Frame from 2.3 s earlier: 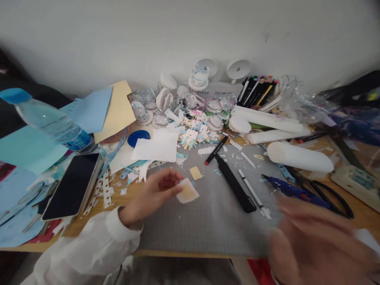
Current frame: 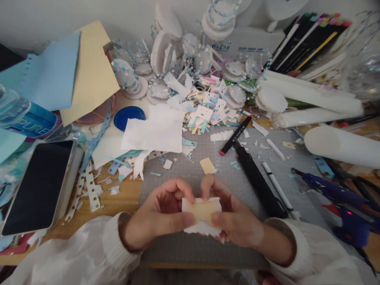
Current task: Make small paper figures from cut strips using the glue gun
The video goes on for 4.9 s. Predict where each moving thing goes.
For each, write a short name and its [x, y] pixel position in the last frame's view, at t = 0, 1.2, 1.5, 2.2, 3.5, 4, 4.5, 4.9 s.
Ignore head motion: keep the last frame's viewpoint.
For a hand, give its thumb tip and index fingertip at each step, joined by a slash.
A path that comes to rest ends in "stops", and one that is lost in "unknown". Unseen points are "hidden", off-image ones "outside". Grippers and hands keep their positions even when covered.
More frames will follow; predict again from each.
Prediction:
small white paper piece with yellow rectangle: [202, 215] [198, 202] [194, 202] [185, 200] [184, 209] stops
blue hot glue gun: [345, 202] [345, 202] [345, 202] [345, 202] [345, 202] [315, 211] [280, 221] [246, 232]
left hand: [197, 219]/[191, 204] [191, 200]/[195, 203] [189, 196]/[193, 197] [192, 198]/[196, 198] [167, 220]/[177, 204] [185, 253]/[192, 225] [185, 250]/[191, 224] [182, 247]/[190, 226]
right hand: [211, 218]/[206, 199] [206, 200]/[208, 205] [200, 203]/[205, 209] [195, 207]/[197, 212] unknown

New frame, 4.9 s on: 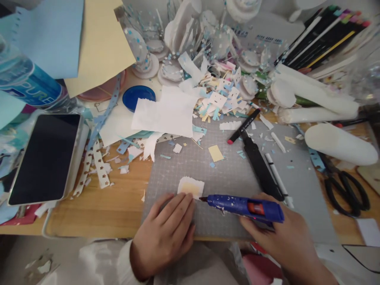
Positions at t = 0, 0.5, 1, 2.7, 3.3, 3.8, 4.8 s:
small white paper piece with yellow rectangle: [191, 188] [191, 188] [191, 188] [197, 173] [197, 174] [200, 182] [204, 186]
blue hot glue gun: [251, 208] [248, 206] [247, 197] [339, 183] stops
left hand: [192, 221]/[199, 204] [192, 221]/[198, 205] [191, 220]/[197, 207] [206, 184]/[201, 170] [208, 182]/[202, 172] [215, 193]/[206, 186] [212, 195]/[205, 185]
right hand: [245, 210]/[248, 205] [242, 207]/[246, 204] [244, 199]/[246, 195] unknown

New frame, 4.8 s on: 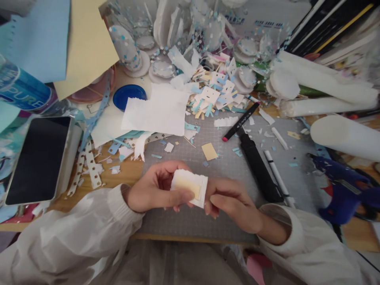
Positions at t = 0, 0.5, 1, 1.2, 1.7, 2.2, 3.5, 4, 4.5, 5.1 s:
small white paper piece with yellow rectangle: [189, 188] [191, 190] [191, 187] [190, 187] [190, 192] [191, 188] [193, 183] [194, 190] [196, 181] [212, 162]
left hand: [195, 198]/[190, 187] [196, 202]/[191, 189] [196, 203]/[193, 188] [195, 204]/[194, 189] [195, 212]/[194, 192] [198, 203]/[196, 188] [200, 201]/[206, 178] [198, 208]/[207, 178] [197, 204]/[202, 172] [189, 187]/[196, 183]
right hand: [209, 199]/[212, 218] [202, 207]/[203, 216] [199, 203]/[204, 214] [199, 204]/[203, 216] [201, 207]/[200, 216] [200, 204]/[201, 213] [198, 196]/[205, 200] [200, 200]/[215, 205] [203, 191]/[212, 202] [218, 173]/[217, 182]

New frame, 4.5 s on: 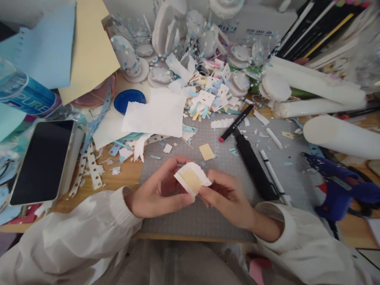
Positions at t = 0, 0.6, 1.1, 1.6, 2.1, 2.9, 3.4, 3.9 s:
small white paper piece with yellow rectangle: [192, 179] [212, 161] [209, 161] [207, 148] [219, 161] [199, 163] [193, 177] [198, 171]
left hand: [193, 200]/[198, 170] [186, 184]/[193, 181] [194, 191]/[195, 189] [194, 188]/[189, 187] [185, 161]/[180, 163] [170, 155]/[162, 177] [189, 176]/[189, 171] [187, 166]/[182, 171]
right hand: [199, 188]/[208, 199] [213, 171]/[212, 179] [211, 172]/[208, 180] [207, 165]/[202, 173] [211, 164]/[208, 173] [202, 166]/[200, 172] [194, 180]/[195, 179] [202, 173]/[204, 179]

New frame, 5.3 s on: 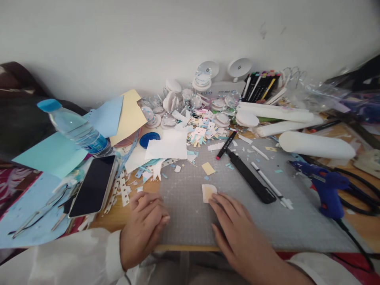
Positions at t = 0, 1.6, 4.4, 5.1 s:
small white paper piece with yellow rectangle: [209, 193] [190, 205] stops
blue hot glue gun: [325, 181] [325, 181] [297, 211] [239, 204]
left hand: [165, 215]/[169, 224] [173, 235]/[185, 221] [182, 241]/[188, 212] [183, 237]/[189, 212]

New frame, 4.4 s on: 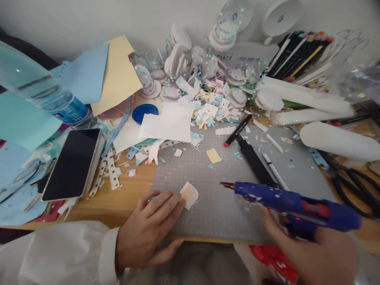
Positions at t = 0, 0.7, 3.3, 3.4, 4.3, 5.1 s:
small white paper piece with yellow rectangle: [189, 195] [189, 195] [197, 192] [199, 180] [205, 171] [198, 196]
blue hot glue gun: [303, 210] [239, 195] [308, 190] stops
left hand: [178, 234]/[187, 204] [180, 230]/[187, 202] [200, 202]/[193, 189] [208, 197]/[195, 178] [198, 166]/[196, 170] [202, 187]/[194, 189]
right hand: [257, 208]/[271, 211] [228, 197]/[235, 193] unknown

